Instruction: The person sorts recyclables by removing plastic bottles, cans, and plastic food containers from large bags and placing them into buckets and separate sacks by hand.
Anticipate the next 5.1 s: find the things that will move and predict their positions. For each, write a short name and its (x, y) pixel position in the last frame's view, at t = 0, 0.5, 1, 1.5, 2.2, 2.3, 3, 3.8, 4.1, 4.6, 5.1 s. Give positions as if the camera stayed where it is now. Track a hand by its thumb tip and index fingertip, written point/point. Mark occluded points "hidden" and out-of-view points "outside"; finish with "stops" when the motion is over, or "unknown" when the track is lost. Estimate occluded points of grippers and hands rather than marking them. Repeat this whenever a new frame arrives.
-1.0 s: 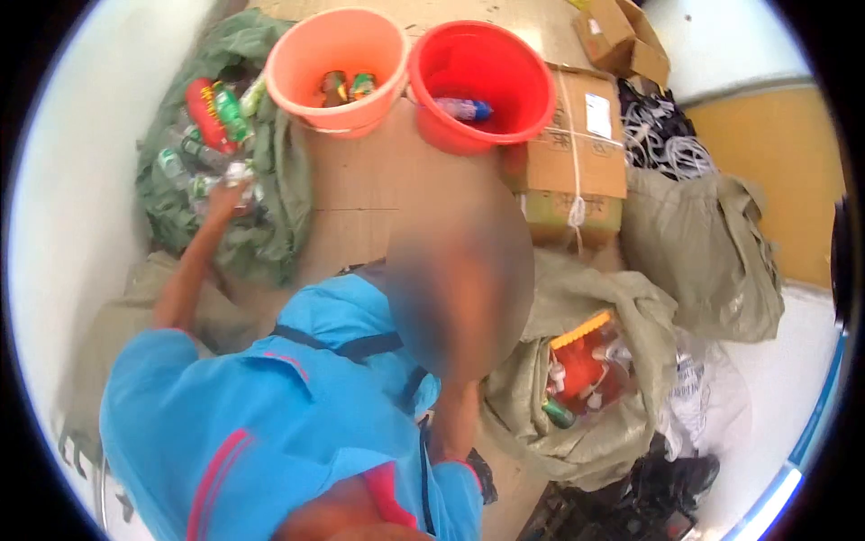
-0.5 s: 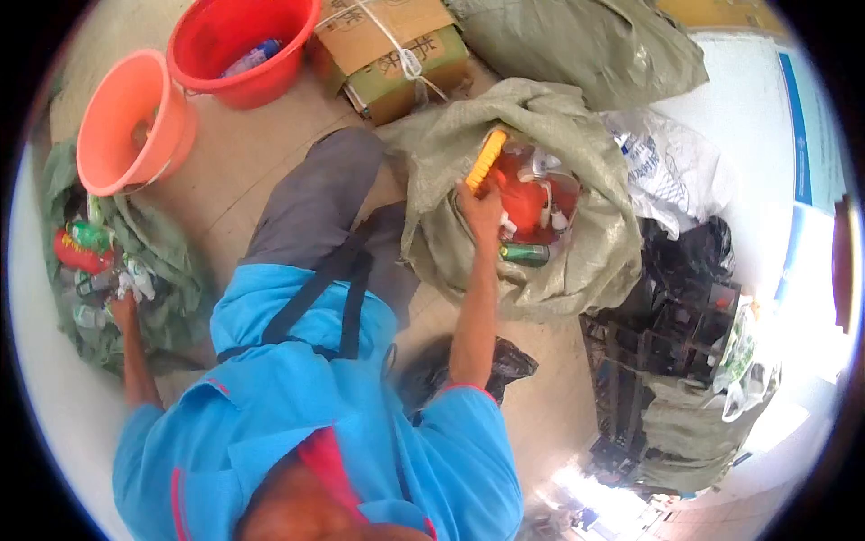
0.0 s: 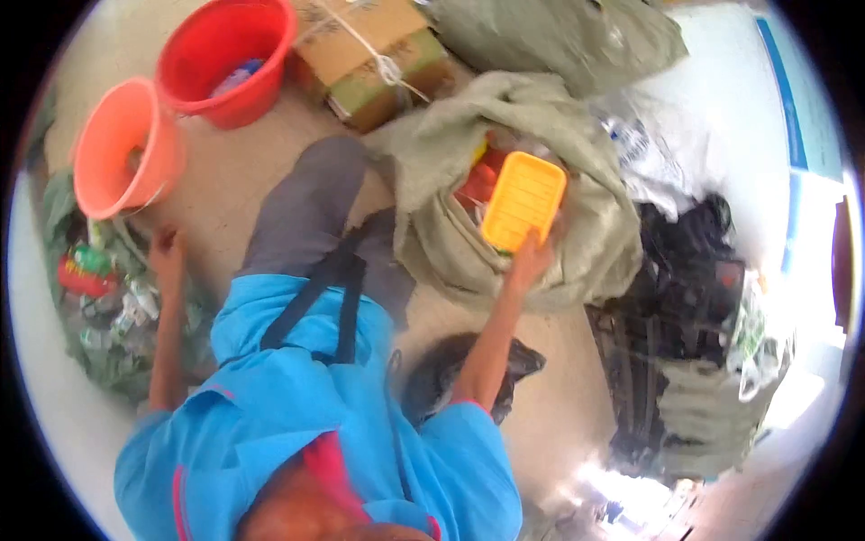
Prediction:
yellow plastic tray: (523, 202) (268, 55) (232, 70) stops
yellow plastic bottle with white cap: (480, 149) (480, 149) (480, 149) (480, 149) (480, 149) (476, 144) (541, 210) (496, 198) (455, 195) (280, 207) (92, 329)
clear bottle with red and white label: hidden hidden hidden hidden hidden hidden hidden (547, 182) (519, 195) (369, 204) (116, 288)
left hand: (176, 237)/(170, 227) (210, 229)/(206, 216) (216, 202)/(216, 194) (412, 186)/(414, 178) (447, 187)/(448, 182) (457, 181)/(457, 175) (508, 198)/(497, 171) (463, 195)/(465, 189) (452, 197)/(463, 188) (315, 191)/(347, 179) (104, 324)/(110, 308)
right hand: (530, 227)/(529, 225) (290, 58)/(286, 63) (476, 172)/(488, 170) (454, 154)/(464, 158) (451, 155)/(463, 160) (451, 151)/(458, 159) (514, 213)/(508, 210) (529, 187)/(540, 190) (504, 214)/(514, 201) (380, 203)/(382, 184) (137, 285)/(146, 263)

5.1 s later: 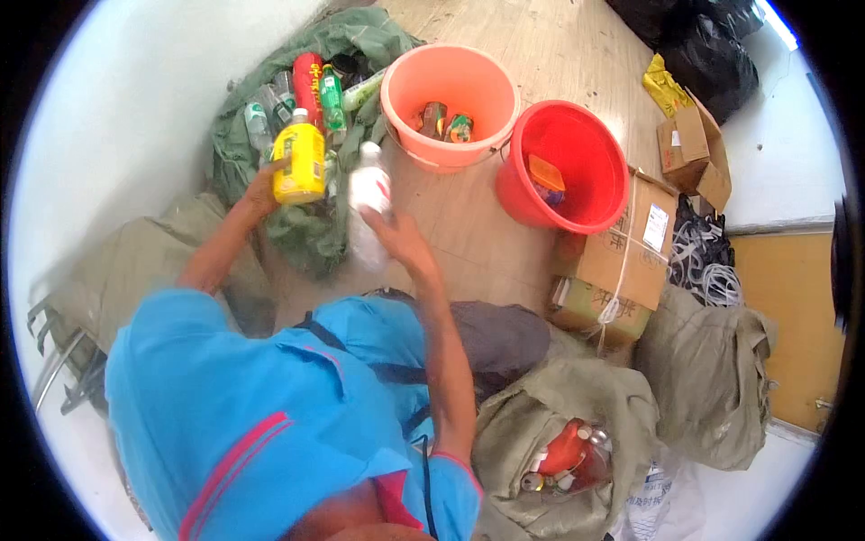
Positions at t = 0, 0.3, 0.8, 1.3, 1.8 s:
yellow plastic bottle with white cap: (299, 161) (282, 130) (314, 133) (292, 136) (292, 136)
clear bottle with red and white label: (369, 203) (346, 122) stops
left hand: (292, 155)/(306, 155) (286, 127)/(286, 130) (322, 146)/(297, 141) (362, 165)/(356, 156) (381, 211)/(387, 188)
right hand: (366, 212)/(380, 202) (360, 190)/(378, 187) (409, 225)/(407, 227) (428, 230)/(424, 233) (409, 188)/(401, 199)

